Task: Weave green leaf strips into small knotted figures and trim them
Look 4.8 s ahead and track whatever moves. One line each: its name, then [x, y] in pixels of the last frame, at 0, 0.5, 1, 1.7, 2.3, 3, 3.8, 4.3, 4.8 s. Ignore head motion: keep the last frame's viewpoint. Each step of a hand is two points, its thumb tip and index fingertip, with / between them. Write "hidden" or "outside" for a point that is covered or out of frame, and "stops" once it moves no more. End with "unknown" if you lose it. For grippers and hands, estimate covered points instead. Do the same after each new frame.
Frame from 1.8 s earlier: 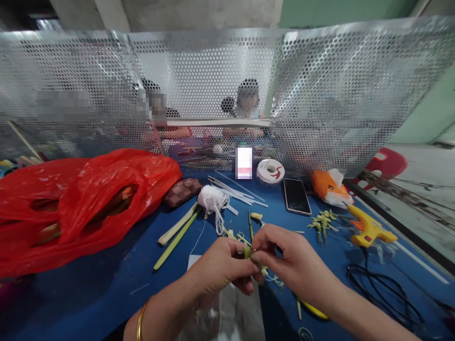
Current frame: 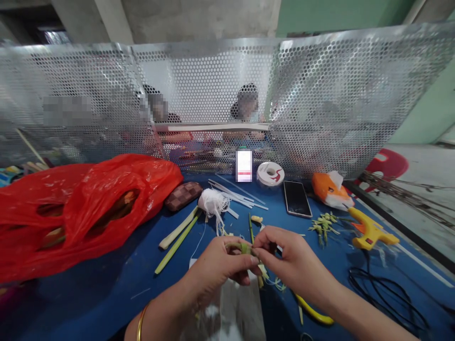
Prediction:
woven green leaf strip figure: [245, 248] [242, 263] [263, 277] [266, 288] [260, 273] [234, 233] [240, 227] [241, 228] [241, 234]
left hand: [263, 260]/[259, 259] [257, 292]/[266, 297] [281, 301]/[278, 295] [276, 266]/[282, 295] [263, 256]/[274, 276] [233, 218]/[242, 226] [249, 233]/[247, 232] [246, 233]/[244, 229] [254, 242]/[247, 231]
right hand: [259, 251]/[260, 259] [249, 265]/[252, 269] [245, 257]/[250, 261] [247, 246]/[249, 248] [253, 235]/[260, 244] [241, 246]/[239, 252] [244, 261]/[251, 287] [241, 274]/[241, 293] [258, 230]/[260, 235]

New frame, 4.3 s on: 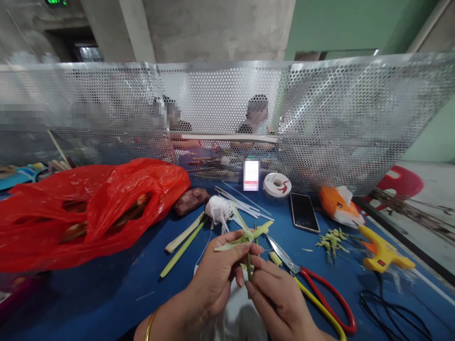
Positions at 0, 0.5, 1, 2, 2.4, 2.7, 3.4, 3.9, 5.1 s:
woven green leaf strip figure: [250, 237] [249, 243] [247, 240] [271, 304] [276, 309] [269, 285] [276, 301] [271, 283] [265, 273]
left hand: [255, 242]/[253, 238] [263, 252]/[255, 240] [259, 243]/[251, 233] [285, 287]/[284, 312] [293, 301]/[290, 321] [280, 270]/[282, 288] [291, 297]/[279, 307] [280, 270]/[280, 287] [273, 264]/[275, 276]
right hand: [249, 283]/[248, 303] [267, 240]/[268, 245] [261, 265]/[261, 273] [262, 266]/[269, 276] [262, 262]/[263, 271] [264, 249]/[267, 259] [261, 262]/[261, 277] [263, 245]/[261, 258] [268, 235]/[266, 228]

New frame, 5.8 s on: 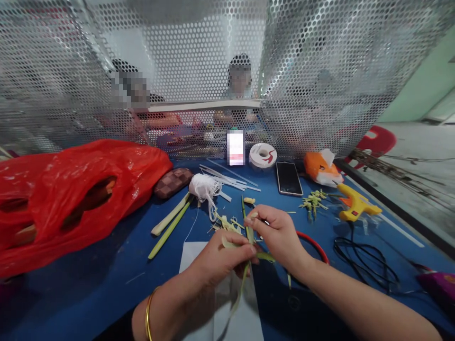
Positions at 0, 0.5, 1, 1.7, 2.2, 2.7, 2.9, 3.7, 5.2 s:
woven green leaf strip figure: [252, 253] [229, 218] [234, 217] [230, 214] [230, 226] [233, 232] [232, 226] [232, 231] [231, 213]
left hand: [259, 249]/[255, 263] [234, 210]/[237, 210] [245, 220]/[244, 212] [234, 213]/[237, 211] [244, 226]/[240, 235] [238, 235]/[236, 241] [235, 227]/[240, 226] [237, 231]/[236, 230] [235, 213]/[238, 210]
right hand: [247, 217]/[252, 231] [246, 217]/[248, 229] [235, 231]/[238, 250] [247, 206]/[248, 220] [245, 227]/[259, 245] [245, 231]/[264, 250] [247, 227]/[256, 246] [245, 237]/[262, 258] [266, 193]/[266, 193]

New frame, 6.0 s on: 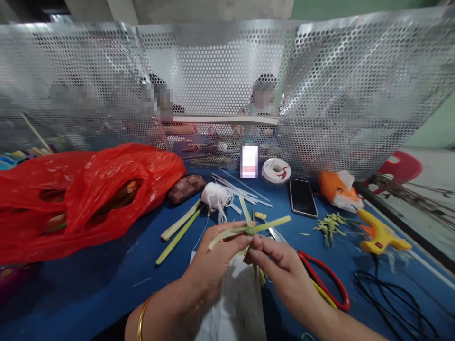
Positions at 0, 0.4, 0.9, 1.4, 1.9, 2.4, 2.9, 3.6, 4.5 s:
woven green leaf strip figure: [250, 230] [249, 232] [247, 236] [248, 237] [251, 239] [245, 237] [257, 254] [266, 275] [245, 227]
left hand: [255, 236]/[251, 226] [254, 237]/[250, 226] [258, 240]/[256, 233] [254, 245]/[258, 237] [255, 246]/[254, 238] [259, 234]/[256, 236] [265, 243]/[262, 252] [272, 273]/[269, 292] [256, 235]/[255, 221]
right hand: [249, 248]/[249, 265] [250, 253]/[250, 271] [263, 230]/[267, 254] [262, 243]/[269, 266] [265, 249]/[269, 272] [259, 242]/[271, 266] [267, 221]/[266, 238] [261, 237]/[265, 250] [246, 255]/[247, 264]

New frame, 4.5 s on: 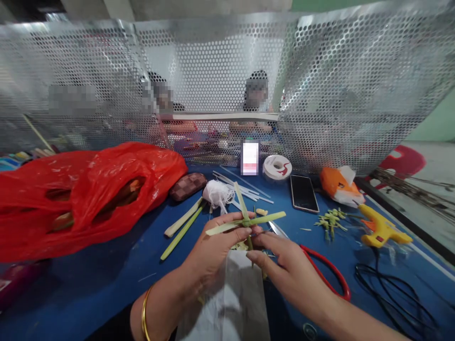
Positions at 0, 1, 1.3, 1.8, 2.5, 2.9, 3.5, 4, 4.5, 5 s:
woven green leaf strip figure: [247, 223] [254, 232] [258, 242] [254, 237] [244, 221] [237, 215] [244, 222] [241, 224] [262, 228] [269, 251]
left hand: [257, 230]/[256, 217] [258, 232]/[259, 228] [271, 241]/[263, 243] [256, 223]/[262, 235] [250, 221]/[246, 218] [242, 217]/[239, 210] [252, 225]/[245, 217] [249, 221]/[243, 218] [264, 241]/[259, 224] [256, 227]/[259, 223]
right hand: [248, 249]/[249, 258] [267, 218]/[271, 234] [270, 223]/[276, 243] [270, 211]/[263, 221] [266, 225]/[267, 238] [286, 205]/[284, 204] [244, 245]/[252, 268] [247, 253]/[256, 277] [276, 207]/[273, 216] [268, 226]/[278, 244]

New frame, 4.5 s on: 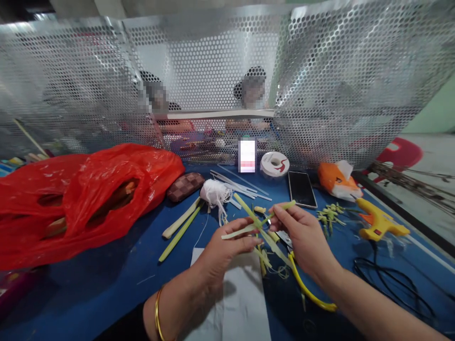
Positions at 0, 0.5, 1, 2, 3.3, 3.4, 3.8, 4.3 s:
woven green leaf strip figure: [259, 226] [266, 249] [261, 243] [264, 236] [269, 282] [268, 281] [256, 265] [242, 235]
left hand: [261, 240]/[256, 222] [253, 225]/[256, 221] [257, 258]/[264, 247] [249, 250]/[259, 249] [275, 274]/[281, 281] [277, 276]/[281, 283] [277, 257]/[267, 270] [250, 223]/[254, 228]
right hand: [272, 205]/[271, 214] [265, 224]/[275, 242] [260, 231]/[272, 250] [263, 231]/[268, 253] [254, 237]/[262, 251] [255, 240]/[261, 252] [260, 246]/[256, 256] [259, 262]/[246, 252]

